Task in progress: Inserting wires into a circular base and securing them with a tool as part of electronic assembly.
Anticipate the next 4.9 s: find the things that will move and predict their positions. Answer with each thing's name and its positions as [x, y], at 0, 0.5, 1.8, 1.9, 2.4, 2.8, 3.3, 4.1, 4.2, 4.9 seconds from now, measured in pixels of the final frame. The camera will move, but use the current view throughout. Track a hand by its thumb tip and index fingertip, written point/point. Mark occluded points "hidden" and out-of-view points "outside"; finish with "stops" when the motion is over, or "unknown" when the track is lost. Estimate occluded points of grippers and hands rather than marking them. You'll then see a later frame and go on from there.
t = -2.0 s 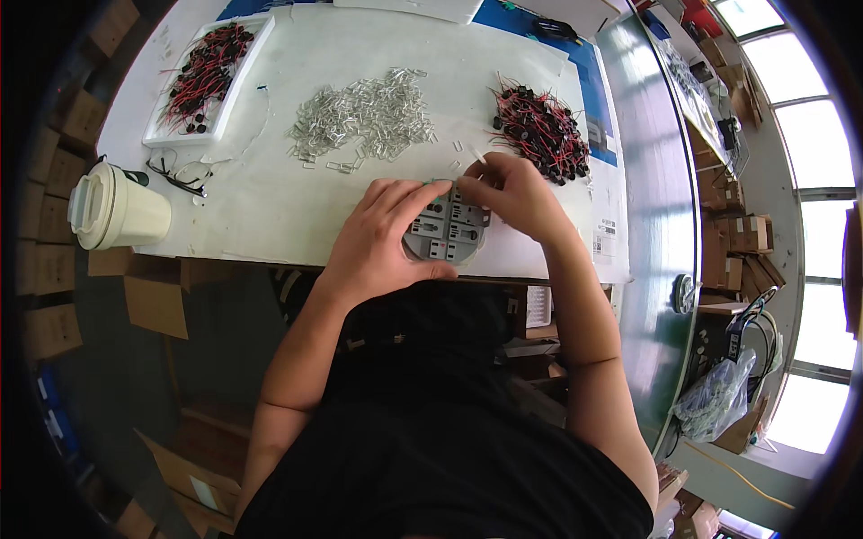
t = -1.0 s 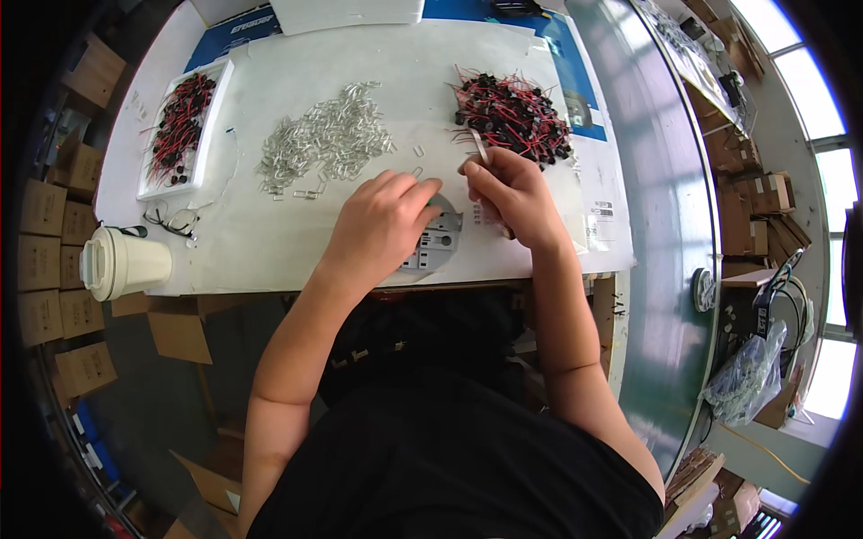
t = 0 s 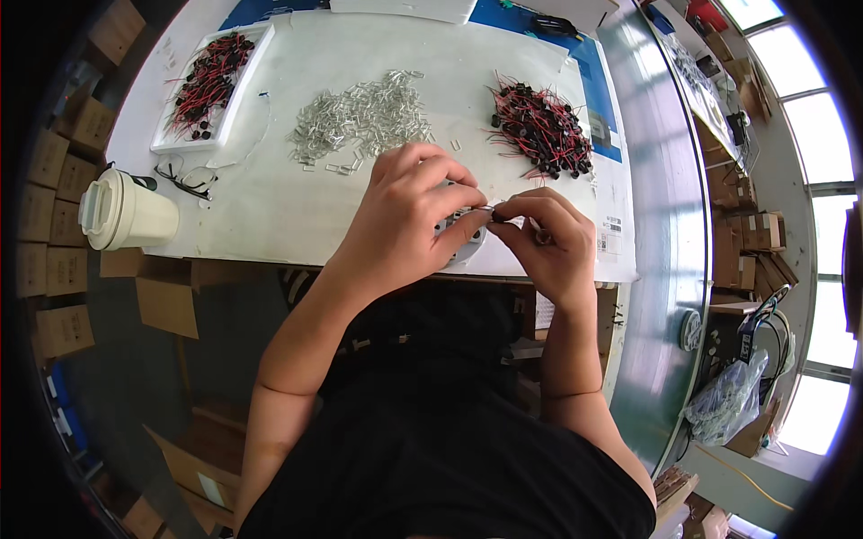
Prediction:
thin metal hand tool: [537, 226] [537, 225] [475, 235] [475, 237] [509, 206] [523, 216] [614, 231] [466, 228] stops
black buzzer with red wires: [494, 213] [490, 218] [466, 232] [466, 232] [474, 233] [474, 233] hidden hidden hidden hidden
left hand: [477, 213]/[477, 190] [474, 221]/[471, 210] [446, 230]/[446, 213] [446, 233]/[449, 212] [456, 258]/[456, 205] [455, 258]/[455, 200] [464, 256]/[480, 194] [443, 266]/[450, 189] stops
right hand: [496, 225]/[504, 207] [489, 230]/[494, 214] [489, 240]/[489, 237] [489, 241]/[488, 239] [514, 198]/[506, 223] [528, 189]/[488, 214] [670, 223]/[592, 228] [467, 232]/[489, 239] [466, 232]/[488, 239] [463, 230]/[483, 234]

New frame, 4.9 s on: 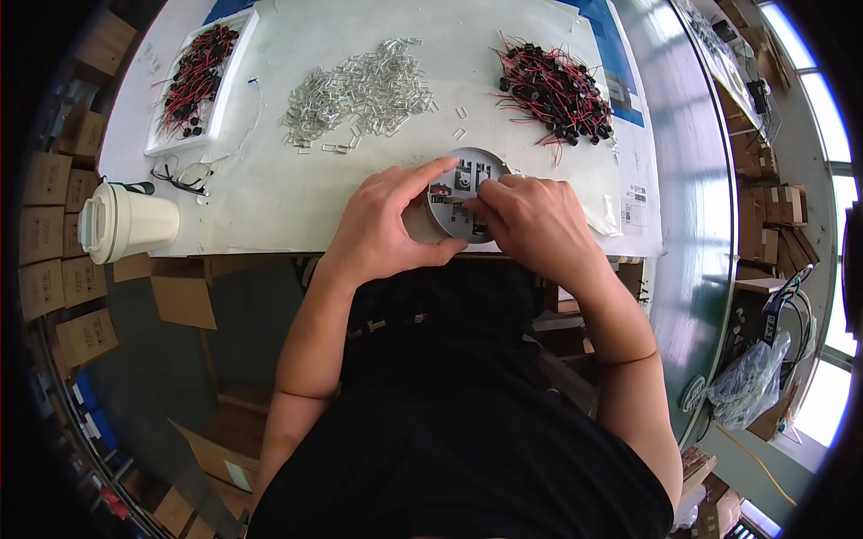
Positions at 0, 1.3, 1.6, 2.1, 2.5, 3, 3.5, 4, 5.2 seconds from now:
round gray plastic base: [468, 195] [470, 199] [472, 195] [467, 186] [676, 135] [724, 223] [723, 355] stops
thin metal hand tool: [472, 203] [471, 204] [476, 201] hidden hidden hidden [653, 84] [654, 80] [652, 77]
small green circuit board: hidden hidden hidden hidden hidden [397, 188] hidden hidden [363, 53]
pile of small clear parts: [359, 96] [359, 96] [359, 96] [359, 96] [359, 96] [359, 96] [359, 96] [359, 96] [408, 88]
left hand: [449, 246]/[457, 160] [455, 245]/[458, 161] [455, 244]/[460, 160] [435, 214]/[440, 157] [418, 179]/[427, 161] [408, 194]/[407, 175] [404, 187]/[412, 175] [404, 185]/[407, 155] [410, 106]/[378, 42]
right hand: [473, 205]/[496, 208] [488, 207]/[488, 203] [498, 211]/[497, 209] [467, 245]/[469, 213] [665, 147]/[675, 130] [730, 211]/[732, 219] [665, 62]/[646, 65] [647, 66]/[636, 69] [639, 65]/[632, 69]

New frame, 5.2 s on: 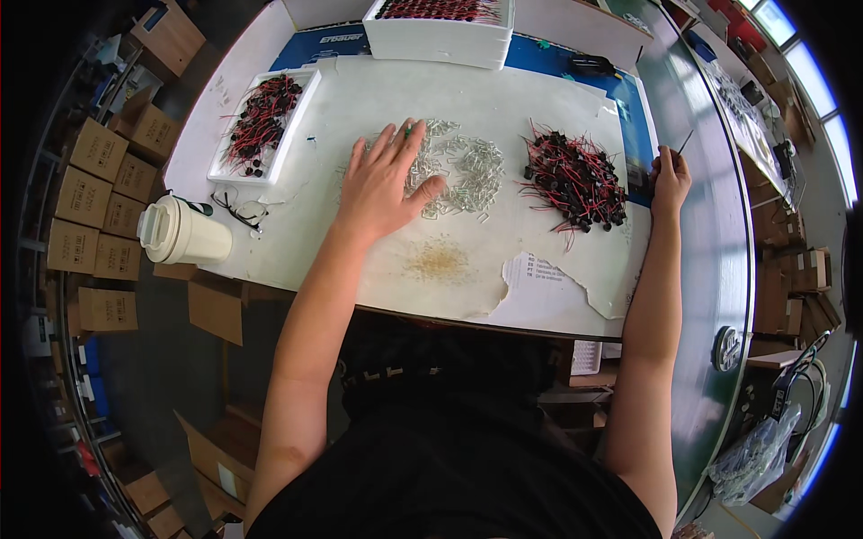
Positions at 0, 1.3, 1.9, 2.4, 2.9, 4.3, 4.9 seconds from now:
thin metal hand tool: [674, 156] [679, 162] [680, 160] [680, 161] [680, 161] [679, 159] [671, 138]
small green circuit board: [409, 131] [403, 213] stops
pile of small clear parts: [445, 168] [417, 173] stops
left hand: [446, 185]/[422, 122] [308, 227]/[283, 203] [187, 221]/[138, 216] [184, 219]/[131, 214] [178, 224]/[129, 210] [155, 233]/[143, 217] [342, 262]/[344, 255]

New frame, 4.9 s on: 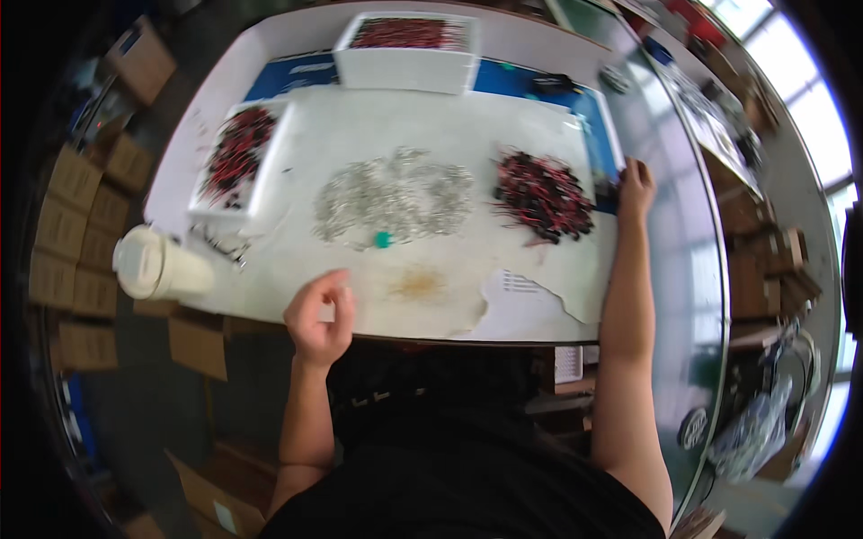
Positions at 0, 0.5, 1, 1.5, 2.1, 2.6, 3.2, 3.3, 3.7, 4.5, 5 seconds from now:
round gray plastic base: [614, 78] [614, 78] [623, 90] [632, 81] [437, 290] [450, 291] [462, 286] [462, 287] [460, 285] [461, 290] [471, 295]
thin metal hand tool: [638, 149] [630, 134] [631, 97] [660, 105] [496, 225] [500, 212] [490, 221] [488, 221] [500, 220] [497, 235] [517, 241]
small green circuit board: [383, 240] [383, 240] [383, 240] [383, 240] [383, 240] [383, 240] [383, 240] [383, 240] [383, 240] [437, 260] [466, 261]
left hand: [330, 288]/[332, 282] [448, 288]/[434, 294] [429, 299]/[423, 304] [436, 286]/[431, 279] [440, 321]/[435, 249] [452, 326]/[445, 258] [462, 324]/[453, 260] [462, 324]/[453, 260] [448, 305]/[437, 253] [440, 271]/[436, 245] [466, 269]/[463, 248]
right hand: [630, 157]/[625, 161] [620, 129]/[616, 131] [626, 100]/[629, 97] [634, 110]/[634, 107] [483, 251]/[479, 237] [482, 240]/[484, 229] [481, 253]/[488, 237] [480, 251]/[487, 236] [481, 242]/[491, 246] [476, 261]/[484, 254] [490, 264]/[496, 260]

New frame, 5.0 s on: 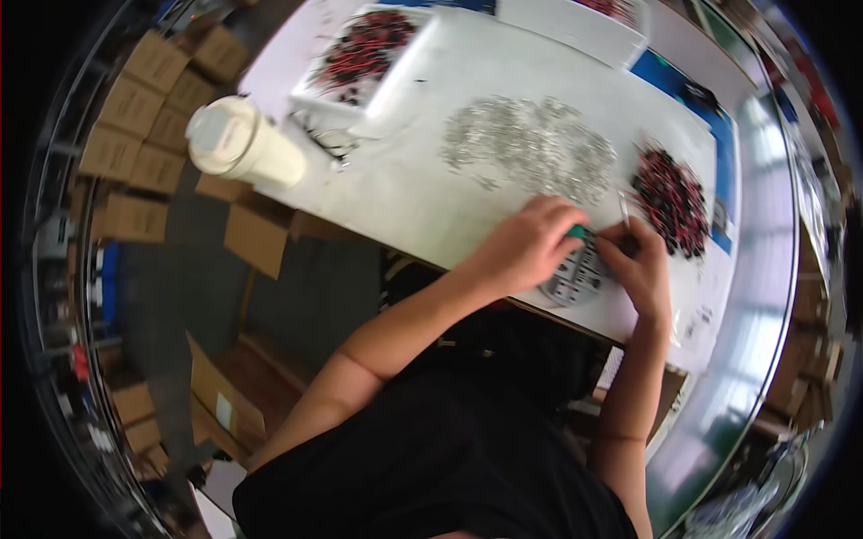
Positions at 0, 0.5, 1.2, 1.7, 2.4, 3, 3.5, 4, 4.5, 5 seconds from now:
thin metal hand tool: [627, 229] [629, 224] [645, 223] [638, 217] [639, 218] [648, 219] [672, 241] [685, 262] [642, 292] [620, 277]
small green circuit board: [578, 233] [571, 230] [547, 209] [548, 207] [578, 219] [585, 225] [593, 231] stops
black buzzer with red wires: hidden hidden hidden hidden hidden hidden [655, 237] [656, 249] [606, 285] [595, 274]
left hand: [573, 240]/[577, 219] [575, 246]/[578, 222] [546, 220]/[553, 194] [545, 223]/[554, 195] [574, 224]/[573, 211] [579, 250]/[582, 226] [564, 299]/[595, 220] [581, 302]/[604, 222] [595, 285]/[591, 275] [571, 267]/[565, 263]
right hand: [594, 243]/[601, 241] [597, 229]/[603, 234] [638, 233]/[645, 223] [631, 225]/[639, 217] [626, 222]/[633, 219] [638, 224]/[645, 218] [656, 241]/[661, 237] [646, 255]/[654, 254] [596, 297]/[608, 282] [593, 283]/[603, 272]

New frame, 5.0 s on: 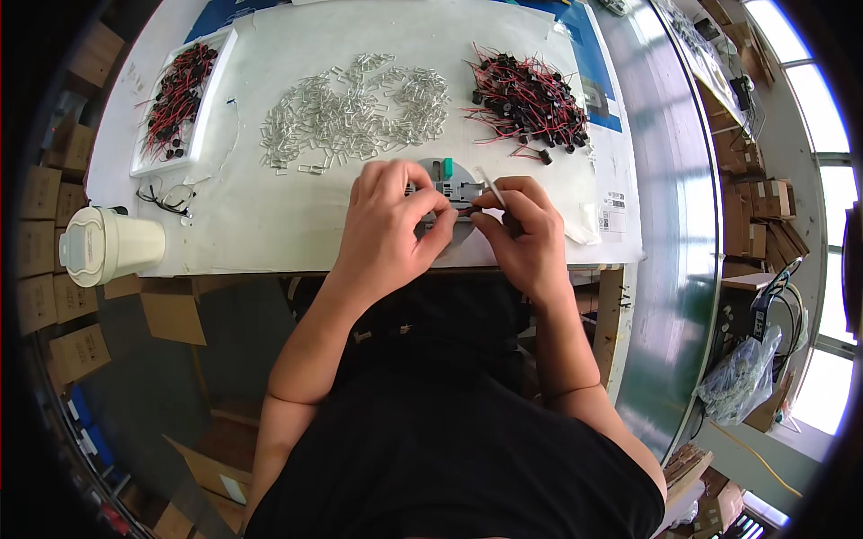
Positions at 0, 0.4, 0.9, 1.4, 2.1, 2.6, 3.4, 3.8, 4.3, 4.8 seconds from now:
thin metal hand tool: [502, 203] [469, 197] [516, 179] [502, 202] [494, 193] [464, 218] [460, 216] [453, 213] stops
small green circuit board: [448, 167] [448, 167] [448, 167] [448, 167] [461, 230] hidden hidden hidden hidden hidden
left hand: [442, 214]/[434, 212] [444, 212]/[433, 204] [446, 209]/[439, 199] [453, 222]/[445, 187] [440, 257]/[428, 166] [453, 260]/[429, 162] [457, 258]/[429, 162] [458, 258]/[430, 163] [465, 260]/[426, 163] [466, 261]/[424, 164]
right hand: [474, 220]/[481, 205] [468, 218]/[481, 210] [499, 171]/[488, 179] [475, 180]/[454, 173] [498, 194]/[511, 206] [472, 220]/[494, 228] [466, 218]/[487, 226] [461, 220]/[479, 229] [454, 220]/[481, 227] [461, 224]/[482, 226]

